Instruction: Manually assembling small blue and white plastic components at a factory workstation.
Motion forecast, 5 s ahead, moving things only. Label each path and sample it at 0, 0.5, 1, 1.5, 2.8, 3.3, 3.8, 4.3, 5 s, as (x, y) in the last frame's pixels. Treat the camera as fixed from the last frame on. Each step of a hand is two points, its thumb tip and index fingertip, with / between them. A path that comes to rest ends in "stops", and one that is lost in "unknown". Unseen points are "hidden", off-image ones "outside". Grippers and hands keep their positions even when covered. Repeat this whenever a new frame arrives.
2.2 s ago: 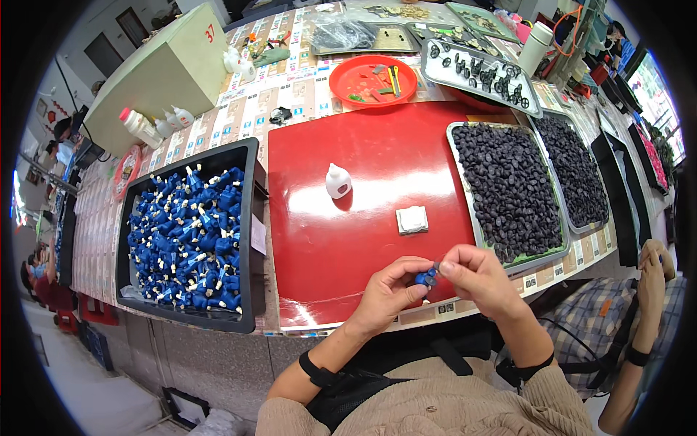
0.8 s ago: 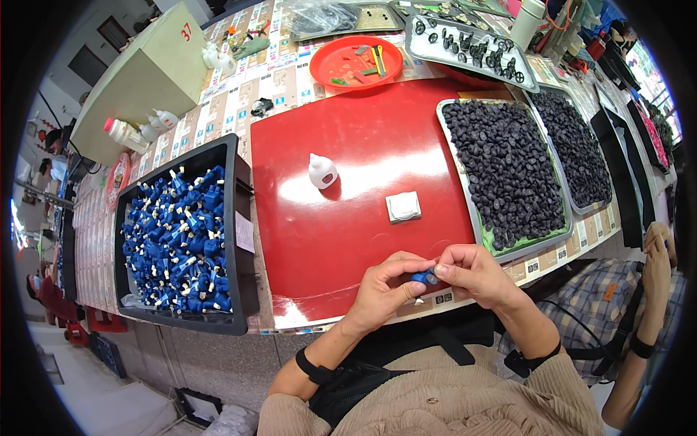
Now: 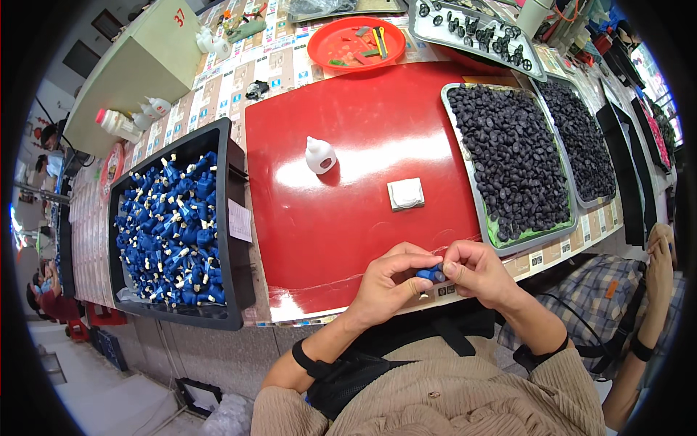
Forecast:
blue and white plastic figurine: (429, 276) (428, 276) (436, 283) (436, 283) (442, 285) (569, 242) (593, 220) (636, 198) (648, 192)
left hand: (432, 285)/(438, 259) (430, 285)/(440, 261) (436, 296)/(442, 270) (435, 296)/(442, 270) (431, 280)/(434, 258) (446, 296)/(447, 277) (385, 273)/(388, 256) (358, 260)/(360, 246) (367, 259)/(371, 247)
right hand: (444, 264)/(449, 273) (445, 266)/(449, 275) (453, 281)/(453, 282) (450, 278)/(452, 284) (443, 314)/(453, 280) (564, 250)/(574, 238) (592, 221)/(595, 216) (631, 200)/(638, 198) (642, 188)/(647, 191)

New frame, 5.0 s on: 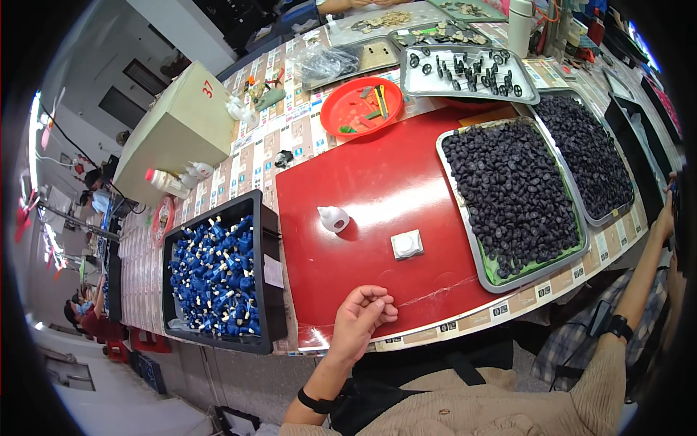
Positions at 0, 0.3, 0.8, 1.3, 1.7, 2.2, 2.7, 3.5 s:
small white square glue pad: (407, 245) (407, 245) (408, 243) (408, 242) (411, 241) (414, 244) (419, 257) (429, 281)
left hand: (379, 301)/(383, 291) (382, 291)/(382, 277) (398, 266)/(390, 233) (404, 257)/(394, 234) (403, 256)/(393, 239) (411, 260)/(398, 243) (423, 273)/(404, 259) (425, 295)/(415, 276)

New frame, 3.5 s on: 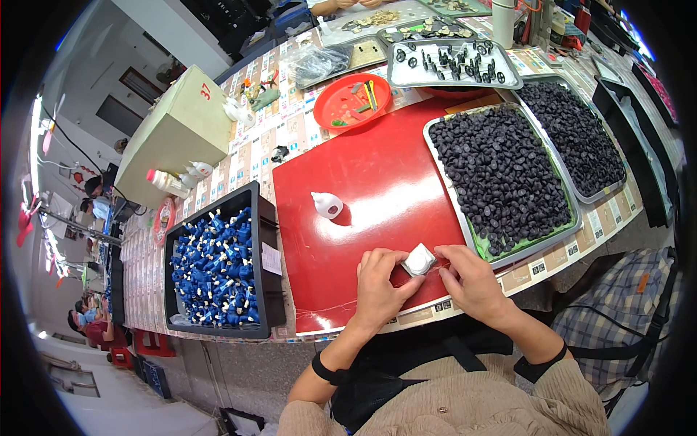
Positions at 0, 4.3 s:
left hand: (418, 277)/(406, 258) (401, 279)/(395, 250)

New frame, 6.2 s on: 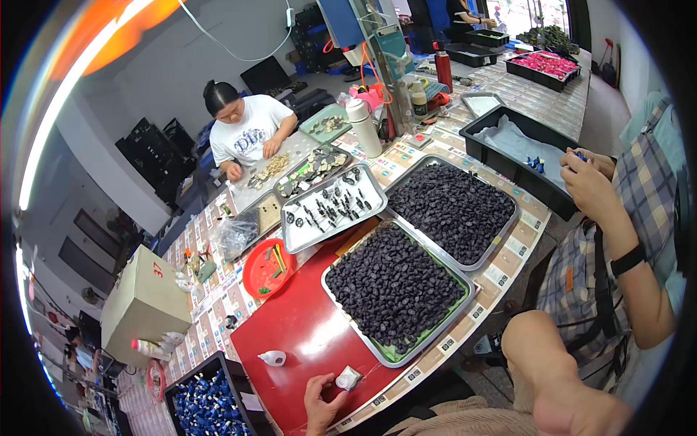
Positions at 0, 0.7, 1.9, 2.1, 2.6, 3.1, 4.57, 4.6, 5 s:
left hand: (347, 391)/(333, 376) (342, 390)/(331, 375) (295, 432)/(281, 420) outside unknown

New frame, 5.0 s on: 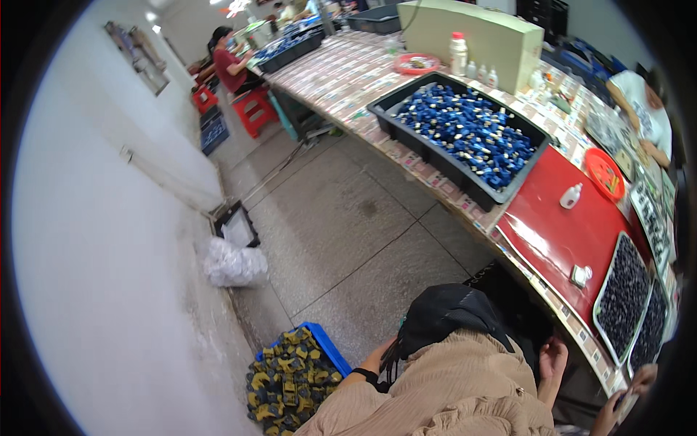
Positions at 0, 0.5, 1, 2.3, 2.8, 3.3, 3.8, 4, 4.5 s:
left hand: (391, 348)/(394, 349) (407, 300)/(409, 303) (387, 265)/(387, 270) (536, 234)/(541, 235) (538, 245)/(541, 244) stops
right hand: (556, 342)/(559, 331) (544, 342)/(549, 332) (548, 358)/(551, 348) (482, 391)/(481, 388) (489, 395)/(487, 391) (496, 395)/(497, 393) (529, 386)/(530, 382) (543, 382)/(543, 378) (572, 369)/(572, 365)

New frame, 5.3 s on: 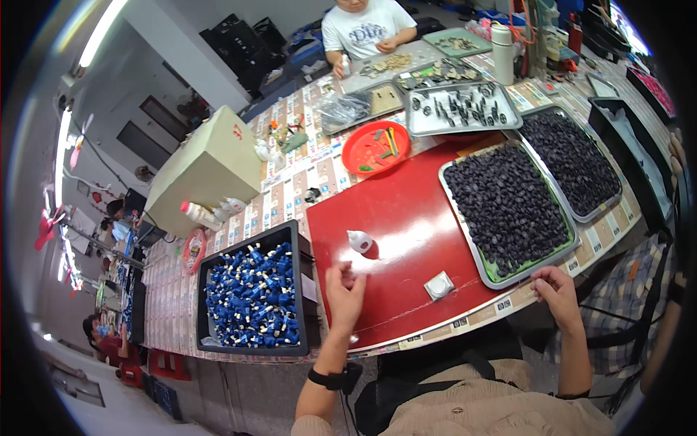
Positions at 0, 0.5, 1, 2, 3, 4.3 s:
left hand: (362, 275)/(351, 265) (374, 256)/(346, 240) (425, 312)/(412, 287) (432, 304)/(422, 281) (431, 301)/(427, 279) (427, 296)/(421, 271)
right hand: (538, 282)/(534, 278) (487, 299)/(484, 292) (527, 279)/(525, 274) (529, 287)/(527, 281) (473, 303)/(470, 298) (460, 297)/(458, 290)

